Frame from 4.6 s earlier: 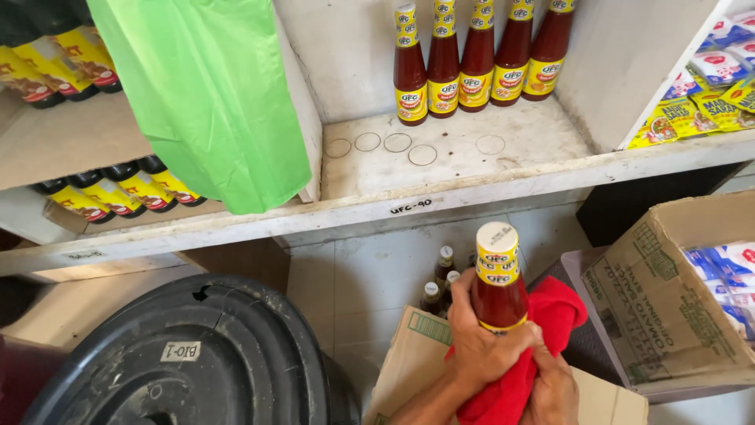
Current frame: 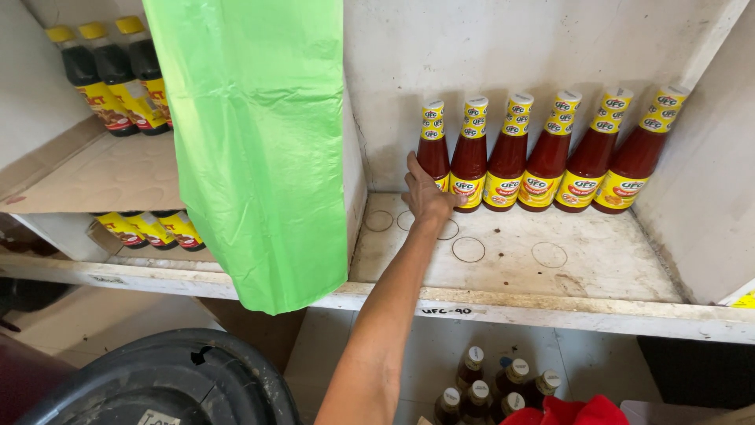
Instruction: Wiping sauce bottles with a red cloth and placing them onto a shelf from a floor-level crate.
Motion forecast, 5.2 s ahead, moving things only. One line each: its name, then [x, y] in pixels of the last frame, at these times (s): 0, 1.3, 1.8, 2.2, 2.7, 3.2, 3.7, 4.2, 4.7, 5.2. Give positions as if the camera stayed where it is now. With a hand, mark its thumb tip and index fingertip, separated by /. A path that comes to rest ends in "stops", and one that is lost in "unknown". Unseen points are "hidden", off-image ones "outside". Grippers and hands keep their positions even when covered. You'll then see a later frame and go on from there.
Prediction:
left hand: [465, 202]/[409, 153] [439, 202]/[413, 176] [499, 232]/[489, 226] [570, 286]/[565, 283] [644, 365]/[628, 330] outside outside outside outside outside

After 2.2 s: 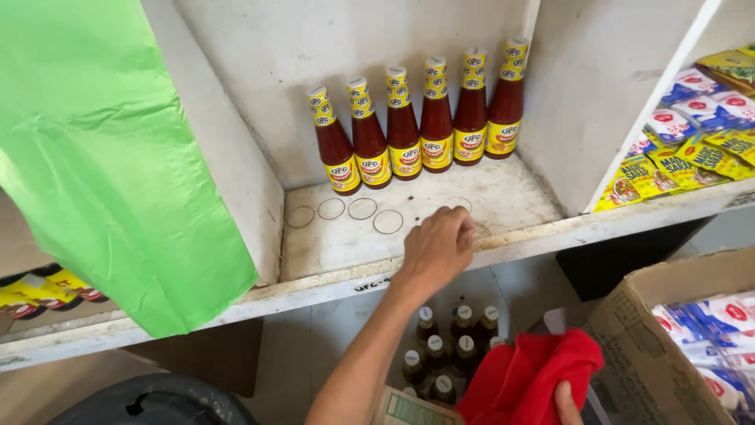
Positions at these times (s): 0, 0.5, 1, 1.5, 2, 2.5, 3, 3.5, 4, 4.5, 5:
red cloth: hidden [545, 342] [654, 364] outside outside outside outside outside outside outside [628, 384]
UFC ketchup bottle: hidden hidden hidden hidden hidden hidden outside outside outside [490, 370] [457, 345]
left hand: [470, 234]/[467, 232] [529, 285]/[515, 259] outside/[694, 393] outside outside outside outside outside outside outside/[488, 372] [482, 395]/[467, 344]

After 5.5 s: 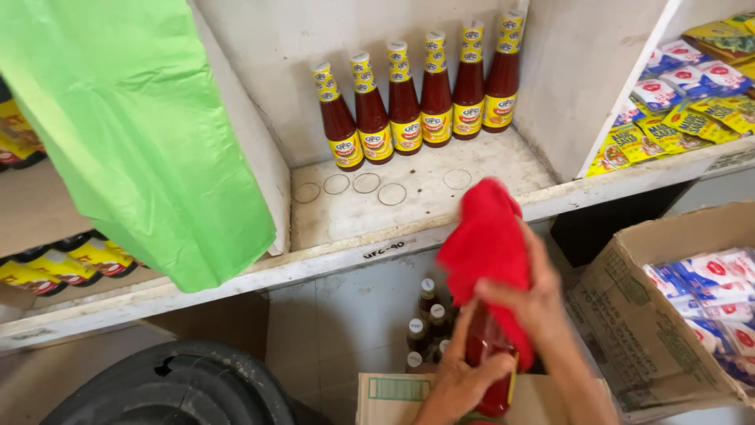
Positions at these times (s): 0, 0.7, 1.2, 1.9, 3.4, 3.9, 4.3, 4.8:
red cloth: [490, 254] [502, 264] [524, 242] [486, 227] [527, 208] [512, 256] [499, 262] [536, 273]
UFC ketchup bottle: [490, 348] [490, 349] [496, 324] [465, 309] [494, 298] [476, 273] [457, 274] [440, 289]
left hand: [508, 359]/[479, 302] [513, 353]/[479, 295] [509, 347]/[488, 290] [491, 326]/[443, 266] [502, 349]/[465, 294] [476, 310]/[451, 271] [471, 289]/[444, 251] [490, 311]/[461, 280]
right hand: [486, 283]/[513, 223] [493, 297]/[526, 231] [526, 251]/[518, 233] [462, 256]/[480, 225] [518, 216]/[526, 187] [508, 264]/[482, 258] [485, 280]/[481, 268] [539, 306]/[543, 279]

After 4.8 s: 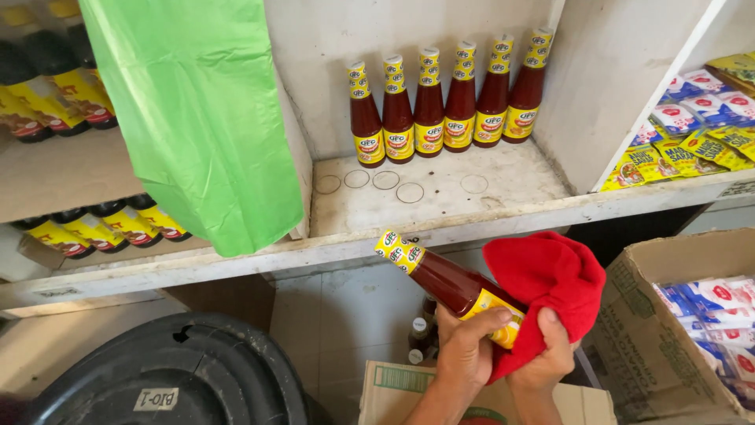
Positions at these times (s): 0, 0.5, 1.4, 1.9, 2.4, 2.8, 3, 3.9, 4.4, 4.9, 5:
red cloth: [550, 283] [542, 292] [506, 287] [545, 326] [535, 296] [511, 296] [508, 354] [534, 306] [551, 341] [544, 308] [561, 325]
UFC ketchup bottle: [458, 290] [469, 311] [466, 315] [430, 292] [450, 307] [463, 308] [438, 288] [457, 305] [438, 299] [449, 308] [450, 306]
left hand: [505, 315]/[478, 283] [517, 341]/[479, 288] [504, 346]/[473, 290] [460, 309]/[447, 276] [493, 337]/[463, 288] [504, 341]/[474, 282] [477, 310]/[451, 267] [486, 335]/[462, 280] [448, 309]/[449, 278] [470, 333]/[458, 283] [466, 327]/[459, 281]
right hand: [551, 315]/[556, 290] [556, 305]/[504, 294] [524, 287]/[495, 301] [548, 339]/[519, 310] [550, 297]/[522, 281] [516, 301]/[502, 303] [531, 317]/[500, 302] [538, 305]/[510, 307] [546, 345]/[547, 322] [546, 316]/[535, 298] [538, 333]/[536, 312]

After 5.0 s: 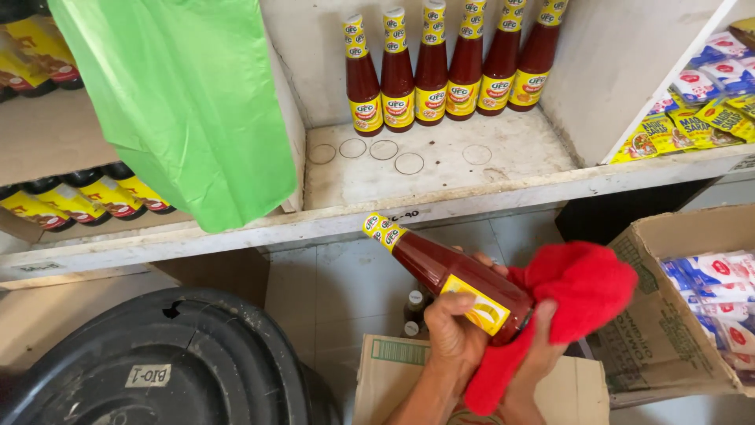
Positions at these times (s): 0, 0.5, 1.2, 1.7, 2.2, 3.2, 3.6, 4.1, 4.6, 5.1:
red cloth: [566, 295] [520, 267] [530, 264] [531, 232] [536, 256] [523, 236] [538, 254] [530, 301] [548, 312] [522, 360]
UFC ketchup bottle: [451, 277] [458, 276] [486, 279] [506, 328] [493, 300] [490, 299] [493, 295] [484, 265] [464, 267] [508, 309]
left hand: [468, 300]/[461, 251] [480, 308]/[467, 249] [519, 302]/[492, 264] [513, 346]/[529, 319] [523, 324]/[505, 279] [539, 337]/[480, 277] [532, 327]/[484, 267] [491, 275]/[469, 248] [472, 267]/[454, 240] [543, 330]/[503, 271]
right hand: [542, 304]/[540, 281] [546, 263]/[519, 264] [517, 271]/[500, 268] [515, 239]/[512, 216] [531, 257]/[493, 240] [499, 252]/[497, 230] [541, 238]/[493, 237] [534, 284]/[517, 270] [550, 327]/[513, 286] [557, 300]/[497, 262]

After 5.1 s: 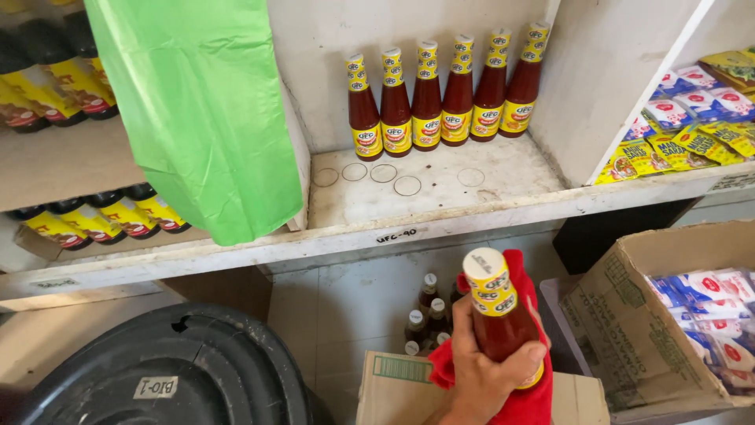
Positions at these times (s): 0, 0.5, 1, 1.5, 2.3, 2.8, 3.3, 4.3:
red cloth: [519, 378] [524, 312] [530, 320] [536, 310] [543, 270] [544, 257] [521, 287] [527, 303]
UFC ketchup bottle: [503, 325] [477, 295] [484, 290] [468, 283] [503, 328] [509, 348] [477, 312] [469, 289]
left hand: [535, 344]/[497, 290] [500, 307]/[467, 274] [508, 302]/[484, 271] [488, 292]/[464, 270] [482, 311]/[503, 298] [496, 316]/[516, 306] [486, 305]/[476, 286] [493, 300]/[461, 266]
right hand: [549, 319]/[492, 283] [543, 307]/[503, 283] [549, 317]/[508, 293] [534, 320]/[520, 307] [537, 276]/[525, 253] [531, 280]/[529, 259] [507, 301]/[500, 297] [551, 293]/[531, 266]

